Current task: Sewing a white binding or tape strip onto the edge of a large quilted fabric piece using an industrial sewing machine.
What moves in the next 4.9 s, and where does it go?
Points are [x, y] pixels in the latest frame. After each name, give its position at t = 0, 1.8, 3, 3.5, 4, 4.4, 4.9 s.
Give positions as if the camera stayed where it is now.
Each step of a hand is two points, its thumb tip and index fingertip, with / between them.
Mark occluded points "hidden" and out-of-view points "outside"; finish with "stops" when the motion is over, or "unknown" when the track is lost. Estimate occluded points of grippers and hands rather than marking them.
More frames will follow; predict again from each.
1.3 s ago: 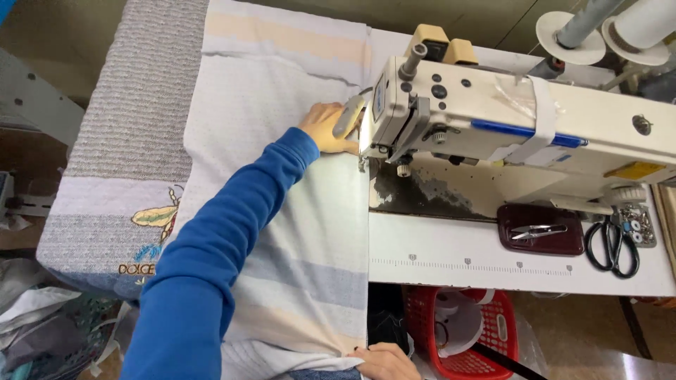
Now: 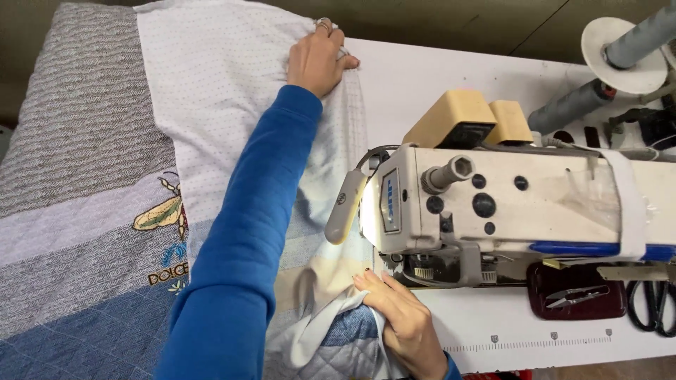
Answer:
striped quilted fabric: [100, 201] [125, 335] outside outside outside outside outside
pale striped fabric panel: [285, 179] [233, 255] [233, 255] [241, 261] [233, 268] [235, 280] [286, 319]
white binding tape strip: [380, 332] [402, 371] outside outside outside outside outside
left hand: [358, 59]/[335, 46] [69, 250]/[34, 228] outside outside outside outside outside
right hand: [386, 306]/[359, 295] outside outside outside outside outside outside

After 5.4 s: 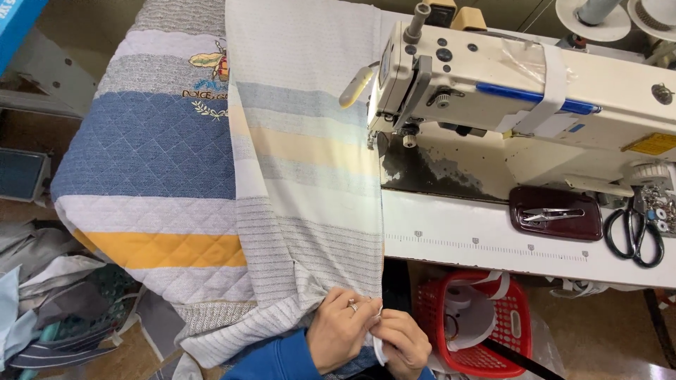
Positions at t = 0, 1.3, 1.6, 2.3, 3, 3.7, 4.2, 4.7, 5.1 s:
striped quilted fabric: [174, 190] [162, 134] [176, 115] [194, 102] [201, 132] [207, 149] [179, 159] [222, 218] [240, 210]
pale striped fabric panel: [312, 174] [315, 146] [319, 137] [334, 115] [284, 126] stops
white binding tape strip: [378, 346] hidden hidden [371, 204] [396, 217] [385, 234] [377, 247] [340, 245] [361, 257]
left hand: [375, 314]/[380, 302] [361, 109]/[364, 94] [381, 87]/[365, 74] [379, 35]/[362, 20] [133, 43]/[124, 48] [135, 49]/[113, 42] [288, 189]/[270, 198] [301, 307]/[299, 305] [356, 355]/[365, 364]

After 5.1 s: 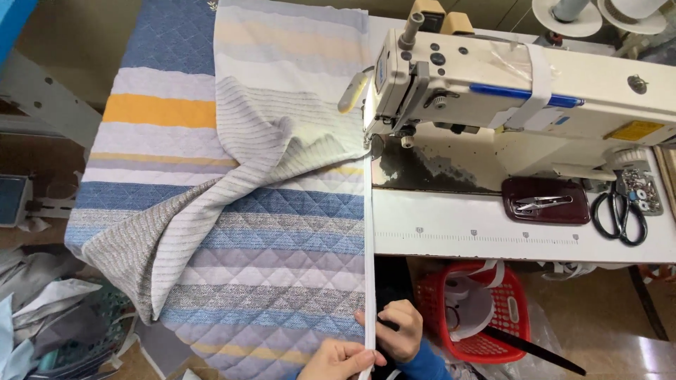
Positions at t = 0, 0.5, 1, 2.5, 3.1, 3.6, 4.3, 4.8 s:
striped quilted fabric: [248, 222] [245, 225] [148, 193] [137, 184] [151, 163] stops
pale striped fabric panel: [269, 137] [269, 137] [272, 166] [280, 198] [280, 190] stops
white binding tape strip: [369, 259] [369, 255] [366, 250] [370, 329] [369, 343] [366, 341] [384, 333] [377, 267]
left hand: [374, 356]/[383, 363] [263, 264]/[250, 257] [139, 355]/[143, 332] [340, 324]/[348, 317] [362, 318]/[369, 313] [362, 324]/[349, 319] [258, 157]/[214, 130] [166, 202]/[164, 192]
right hand: [358, 317]/[362, 316] [371, 328]/[361, 317] [365, 326]/[357, 315] [371, 328]/[362, 318] [364, 329]/[371, 330] [361, 326]/[356, 317] [381, 326]/[380, 321] [377, 328]/[378, 327]

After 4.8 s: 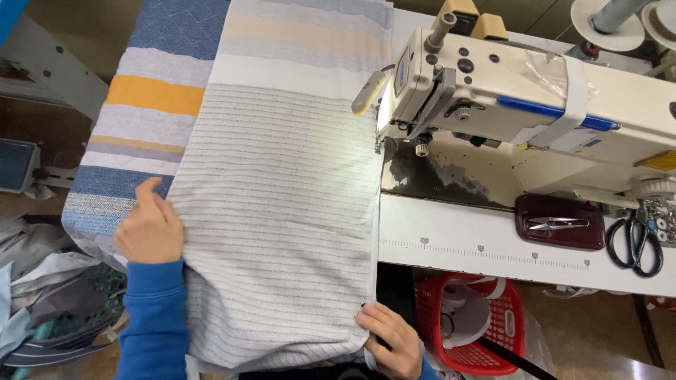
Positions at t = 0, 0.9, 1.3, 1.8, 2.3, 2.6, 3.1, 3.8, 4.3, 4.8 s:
striped quilted fabric: [143, 148] [136, 162] [136, 159] [130, 158] [140, 123] [153, 111] [166, 99] [139, 106] [205, 92] [162, 101]
pale striped fabric panel: [285, 185] [282, 189] [285, 188] [278, 178] [289, 169] [294, 165] [300, 151] [288, 128] [301, 110] [284, 138]
white binding tape strip: [373, 280] [361, 362] [363, 359] [352, 360] [363, 303] [369, 273] [377, 217] [380, 202] [371, 194] [378, 209]
left hand: [160, 193]/[159, 182] [339, 347]/[341, 349] [351, 345]/[356, 339] [359, 179]/[360, 174] [371, 120]/[369, 91] [370, 82]/[372, 81] [385, 44]/[373, 33] [225, 60]/[186, 34] [197, 9]/[194, 4] [99, 54]/[90, 46]
right hand: [367, 344]/[368, 342] [359, 352]/[358, 344] [362, 351]/[365, 346] [357, 347]/[351, 345] [358, 326]/[358, 327] [367, 271]/[356, 261] [377, 200]/[363, 193] [385, 180]/[372, 155] [352, 182]/[352, 180] [365, 281]/[360, 277]

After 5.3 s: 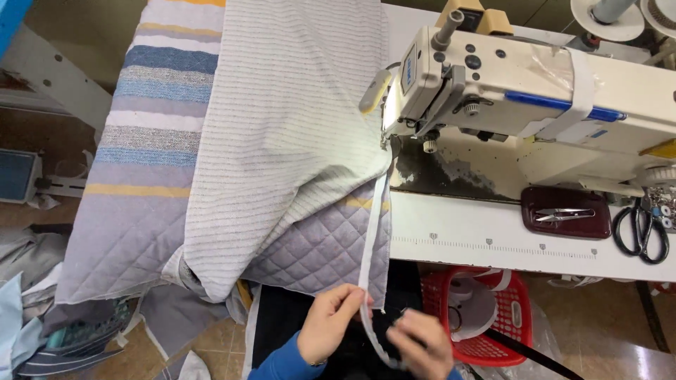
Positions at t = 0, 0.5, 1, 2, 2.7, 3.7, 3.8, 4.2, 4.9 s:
striped quilted fabric: [148, 174] [153, 172] [134, 186] [128, 183] [131, 177] [125, 192] [126, 190] [127, 192] [149, 177]
pale striped fabric panel: [285, 142] [285, 142] [277, 140] [281, 166] [280, 164] [282, 156] [283, 153] [281, 157] [295, 172]
white binding tape strip: [370, 248] [381, 262] [380, 248] [381, 258] [381, 256] [380, 252] [381, 250] [382, 253] [385, 319]
left hand: [362, 292]/[372, 303] [385, 347]/[388, 363] [243, 280]/[198, 275] [324, 299]/[329, 290] [360, 231]/[349, 233] [236, 267]/[236, 257] [277, 270]/[247, 245] [281, 273]/[280, 258] [380, 301]/[377, 306]
right hand: [394, 333]/[388, 323] [371, 307]/[374, 306] [369, 313]/[372, 306] [368, 315]/[369, 307] [366, 313]/[368, 306] [372, 320]/[368, 311] [372, 319]/[370, 312] [375, 319]/[368, 312] [385, 315]/[379, 310]

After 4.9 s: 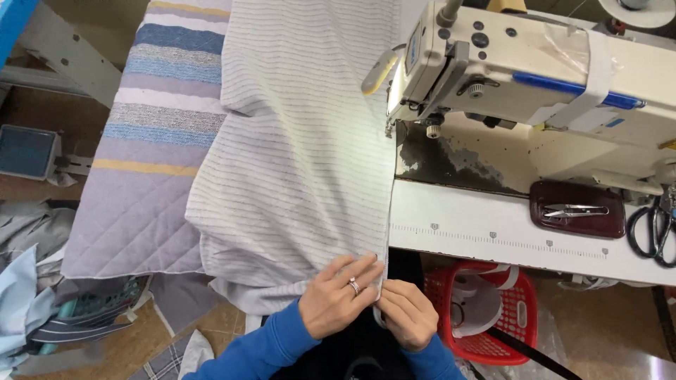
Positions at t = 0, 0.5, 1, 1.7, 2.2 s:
striped quilted fabric: [153, 153] [161, 146] [154, 128] [179, 88] [187, 69]
pale striped fabric panel: [301, 158] [301, 154] [304, 137] [312, 111] [306, 95]
white binding tape strip: [380, 306] [377, 311] [373, 299] [385, 213] [396, 188]
left hand: [376, 287]/[373, 293] [377, 295]/[375, 287] [388, 120]/[382, 86] [392, 54]/[380, 42] [385, 13]/outside
right hand: [381, 302]/[375, 297] [374, 300]/[379, 293] [375, 278]/[369, 289] [385, 195]/[375, 200] [384, 154]/[384, 155]

